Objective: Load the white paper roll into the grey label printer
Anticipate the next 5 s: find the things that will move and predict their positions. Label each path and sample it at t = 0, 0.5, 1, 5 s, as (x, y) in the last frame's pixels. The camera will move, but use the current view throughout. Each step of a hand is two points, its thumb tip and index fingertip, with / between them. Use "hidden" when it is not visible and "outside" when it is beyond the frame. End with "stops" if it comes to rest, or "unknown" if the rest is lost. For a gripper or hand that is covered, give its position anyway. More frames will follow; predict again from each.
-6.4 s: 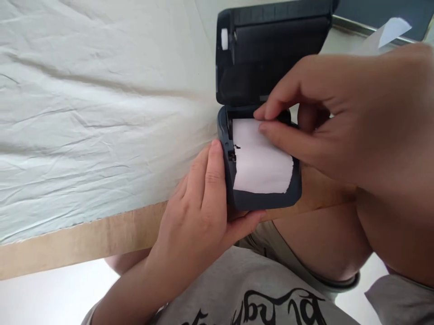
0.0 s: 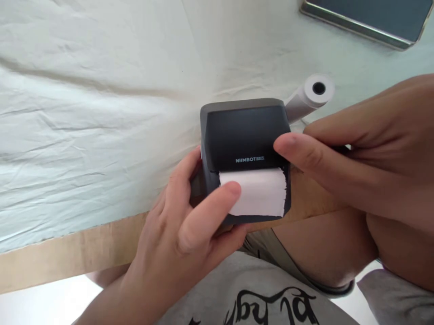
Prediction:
white paper roll with ragged edge: (250, 170) (254, 190) stops
right hand: (278, 146)/(339, 180) (237, 156)/(326, 171) (252, 144)/(316, 170) unknown

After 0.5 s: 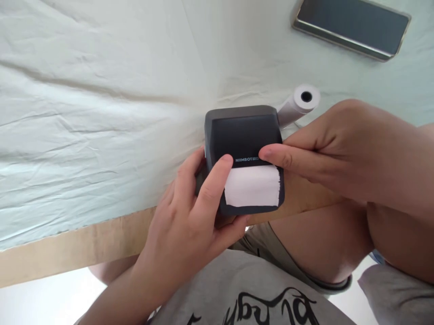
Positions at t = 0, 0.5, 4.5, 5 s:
left hand: (235, 203)/(230, 154) (238, 202)/(231, 149) (255, 206)/(240, 154) (255, 209)/(237, 158)
right hand: (237, 152)/(317, 168) (250, 144)/(308, 167) unknown

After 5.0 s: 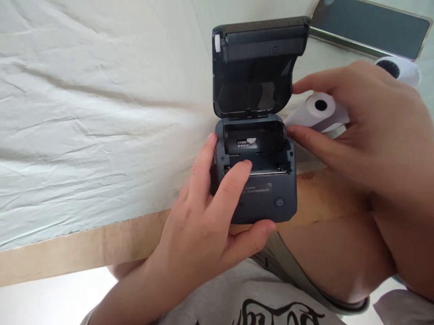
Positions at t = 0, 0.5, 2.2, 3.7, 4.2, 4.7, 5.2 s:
thicker white paper roll: (311, 114) (288, 137) (266, 194) stops
left hand: (266, 218)/(246, 164) (279, 228)/(225, 132) (241, 201)/(221, 142) (261, 213)/(249, 155) (261, 218)/(259, 159) (261, 214)/(257, 164) (262, 209)/(224, 137)
right hand: (288, 126)/(278, 93) (310, 149)/(290, 115) (366, 82)/(296, 51) (255, 159)/(238, 126) (259, 158)/(243, 126) (268, 155)/(227, 131) (280, 127)/(271, 117)

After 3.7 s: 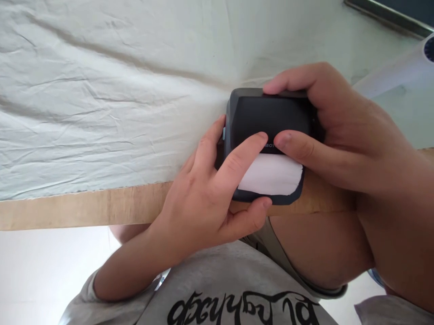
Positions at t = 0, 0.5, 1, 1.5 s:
left hand: (262, 194)/(259, 134) (260, 199)/(268, 140) (261, 196)/(265, 144) (262, 191)/(238, 103)
right hand: (265, 136)/(251, 102) (270, 134)/(257, 100) (280, 132)/(240, 103) (299, 101)/(287, 98)

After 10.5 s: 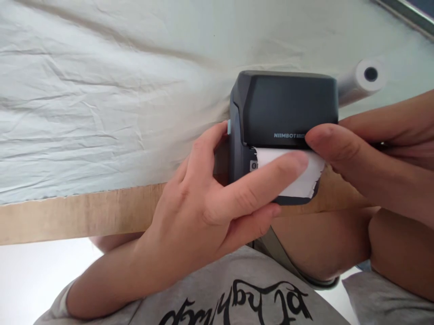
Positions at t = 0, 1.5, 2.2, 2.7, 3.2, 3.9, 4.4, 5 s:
white paper roll with ragged edge: (298, 176) (286, 172) stops
left hand: (263, 195)/(286, 156) (264, 184)/(260, 123) (281, 192)/(253, 106) (280, 186)/(264, 84) unknown
right hand: (319, 136)/(373, 167) (300, 134)/(325, 174) (300, 136)/(322, 172) (308, 134)/(324, 165) (309, 147)/(321, 156) (290, 170)/(310, 171) (330, 116)/(317, 146) unknown

